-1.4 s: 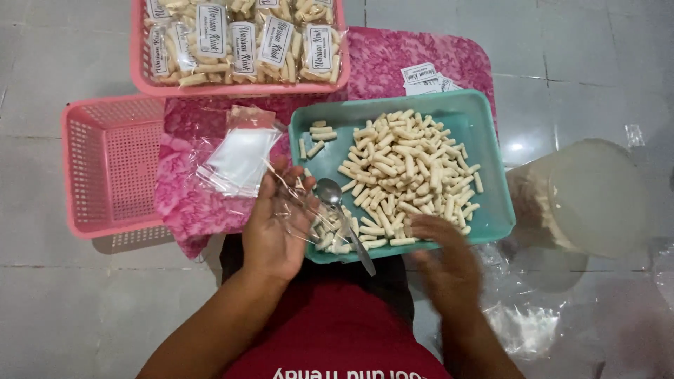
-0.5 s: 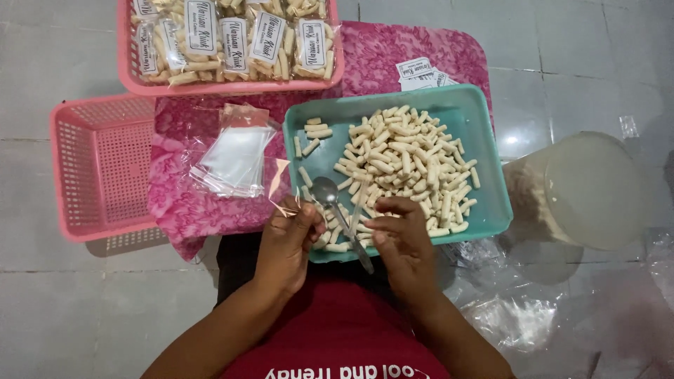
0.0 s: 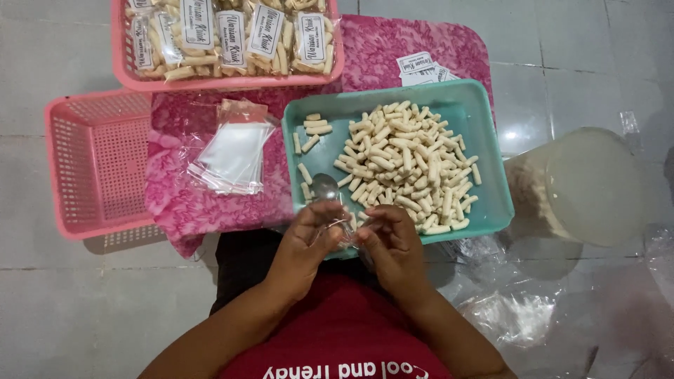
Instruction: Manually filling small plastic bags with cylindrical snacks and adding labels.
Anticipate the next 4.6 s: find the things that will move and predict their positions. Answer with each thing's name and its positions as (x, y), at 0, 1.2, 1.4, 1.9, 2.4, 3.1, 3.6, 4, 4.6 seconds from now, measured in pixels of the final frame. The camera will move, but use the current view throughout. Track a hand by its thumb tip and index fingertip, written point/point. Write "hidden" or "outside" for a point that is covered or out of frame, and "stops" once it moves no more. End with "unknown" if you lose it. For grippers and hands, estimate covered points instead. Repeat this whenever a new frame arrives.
small clear plastic bag: (339, 226) (301, 231) (312, 236) (301, 221) (301, 222) (304, 216) (294, 214) (266, 209) (267, 206)
metal spoon: (337, 207) (337, 207) (337, 207) (337, 207) (337, 207) (337, 207) (337, 207) (337, 207) (351, 215)
left hand: (344, 225)/(342, 220) (336, 224)/(330, 227) (337, 228)/(331, 228) (306, 212)/(304, 224) (300, 208)/(302, 218) (313, 217)/(304, 199) (271, 194)/(265, 177) (227, 187)/(228, 174) (232, 189)/(236, 177)
right hand: (362, 233)/(369, 214) (366, 239)/(354, 233) (361, 243)/(355, 237) (368, 233)/(362, 228) (366, 228)/(350, 231) (351, 239)/(340, 218) (354, 236)/(348, 216) (373, 243)/(351, 250) (337, 252)/(326, 251)

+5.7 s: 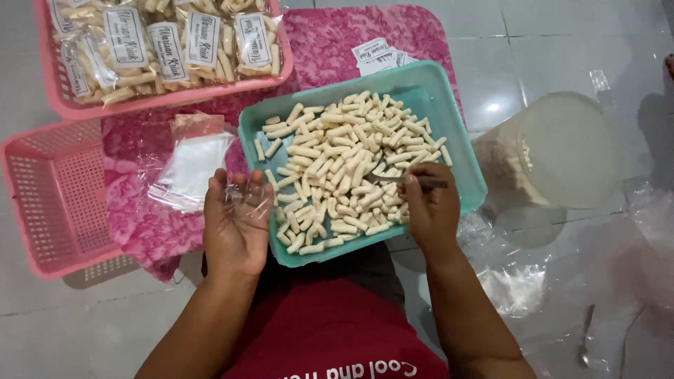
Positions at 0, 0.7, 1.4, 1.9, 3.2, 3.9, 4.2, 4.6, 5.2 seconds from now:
small clear plastic bag: (253, 200) (245, 179) (255, 178) (257, 180) (299, 165) (308, 165) (302, 166) (287, 163) (318, 182)
metal spoon: (402, 180) (402, 166) (370, 155) (364, 169) (373, 127) (366, 163) (384, 173) (359, 184) (322, 219)
left hand: (209, 183)/(220, 172) (195, 163)/(214, 157) (207, 160)/(224, 160) (202, 160)/(219, 158) (249, 153)/(261, 154) (259, 154)/(273, 157) (252, 154)/(271, 155) (247, 151)/(269, 152) (279, 158)/(304, 157)
right hand: (412, 176)/(412, 171) (440, 153)/(453, 136) (433, 174)/(432, 175) (392, 157)/(391, 150) (407, 102)/(416, 80) (405, 155)/(413, 145) (429, 173)/(453, 170) (424, 192)/(432, 198) (383, 230)/(386, 235)

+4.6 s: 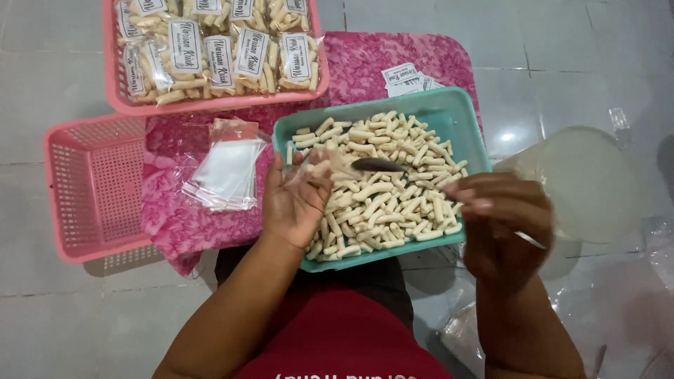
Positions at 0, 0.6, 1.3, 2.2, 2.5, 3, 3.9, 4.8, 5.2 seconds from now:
small clear plastic bag: (314, 168) (343, 188) (296, 180) (318, 174) (334, 187) (340, 177) (342, 183) (334, 178) (298, 176)
metal spoon: (421, 181) (395, 211) (396, 184) (440, 155) (428, 148) (417, 137) (390, 207) (385, 204) (439, 213)
long curved snack stick: hidden hidden (355, 202) (392, 179) (404, 176) (383, 216) stops
left hand: (277, 155)/(297, 157) (308, 162)/(332, 163) (248, 162)/(260, 152) (275, 161)/(283, 148) (299, 164)/(307, 152) (309, 167)/(315, 157) (304, 164)/(323, 142) (289, 171)/(321, 155) (251, 167)/(270, 147)
right hand: (458, 199)/(465, 205) (413, 234)/(416, 239) (409, 172)/(408, 167) (474, 128)/(469, 103) (445, 115)/(436, 91) (433, 123)/(442, 88) (417, 252)/(411, 256) (437, 239)/(433, 244) (465, 206)/(467, 202)

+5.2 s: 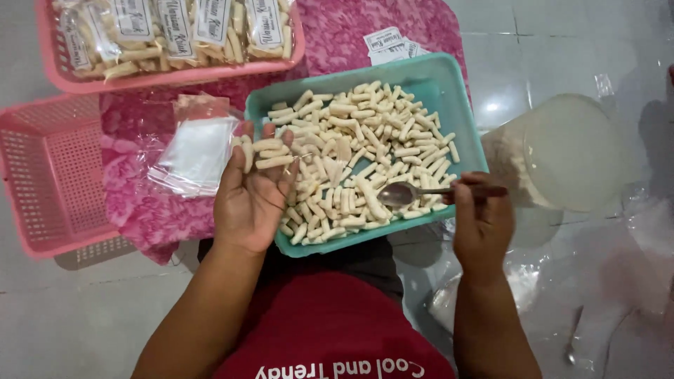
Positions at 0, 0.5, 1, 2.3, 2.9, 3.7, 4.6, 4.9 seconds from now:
small clear plastic bag: (282, 156) (272, 163) (290, 160) (314, 147) (323, 154) (316, 170) (290, 143) (300, 140)
metal spoon: (434, 192) (406, 181) (442, 148) (471, 98) (455, 154) (387, 177) (373, 173) (415, 166)
long curved snack stick: (371, 198) (355, 195) (384, 191) (306, 141) (344, 152) (327, 185) (321, 130) (331, 123)
left hand: (229, 147)/(250, 123) (230, 157)/(242, 134) (253, 156)/(265, 131) (275, 157)/(302, 144) (282, 157)/(305, 144) (291, 161)/(315, 143) (242, 153)/(261, 139) (261, 156)/(269, 151)
right hand: (462, 184)/(464, 180) (437, 166)/(440, 157) (475, 122)/(478, 88) (535, 80)/(607, 37) (509, 150)/(557, 128) (450, 177)/(470, 180) (402, 161)/(406, 151) (452, 153)/(464, 139)

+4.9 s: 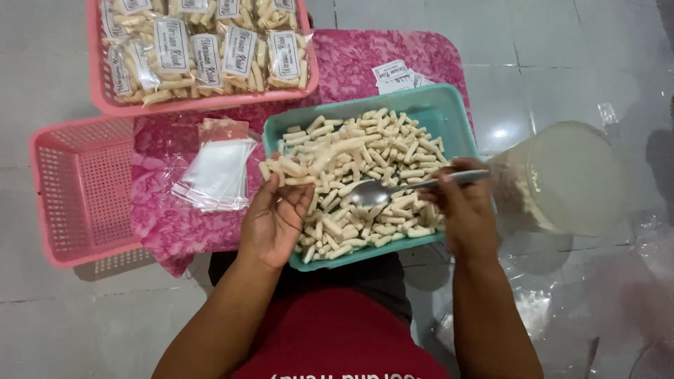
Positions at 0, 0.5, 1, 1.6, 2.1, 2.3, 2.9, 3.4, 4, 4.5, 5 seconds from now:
small clear plastic bag: (309, 164) (314, 181) (325, 204) (330, 198) (329, 200) (332, 200) (324, 201) (327, 202) (342, 200) stops
metal spoon: (413, 186) (429, 184) (370, 185) stops
long curved snack stick: (337, 149) (345, 177) (353, 204) (356, 190) (342, 191) (344, 192) (324, 195) (322, 195) (340, 193) (329, 200) (322, 204)
left hand: (272, 179)/(280, 175) (277, 190)/(281, 179) (284, 199)/(287, 174) (290, 207)/(305, 182) (297, 206)/(312, 180) (304, 207)/(314, 180) (312, 207)/(314, 182) (312, 209)/(314, 181) (313, 210)/(319, 195) (318, 213)/(328, 202) (317, 216)/(322, 204)
right hand: (448, 176)/(459, 164) (458, 191)/(467, 193) (388, 219)/(393, 199) (378, 204)/(382, 196) (363, 199)/(368, 191) (361, 199)/(369, 189) (353, 206)/(358, 194) (349, 201)/(351, 191) (355, 199)/(368, 190) (353, 194)/(355, 190) (357, 207)/(385, 164)

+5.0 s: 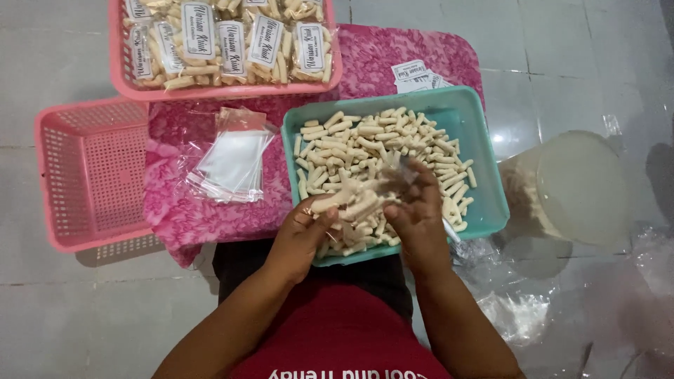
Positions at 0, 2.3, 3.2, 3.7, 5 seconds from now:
small clear plastic bag: (358, 197) (425, 199) (366, 209) (276, 169) (307, 181)
metal spoon: (442, 219) (442, 219) (442, 219) (435, 190) (416, 202)
long curved snack stick: (339, 198) hidden (354, 203) (256, 171) (286, 181)
left hand: (331, 209)/(336, 198) outside (342, 231)/(344, 215) (257, 193)/(268, 182) (278, 202)/(284, 189)
right hand: (379, 203)/(407, 162) (451, 196)/(455, 194) (405, 212)/(422, 188) (428, 216)/(436, 199) (434, 192)/(438, 183)

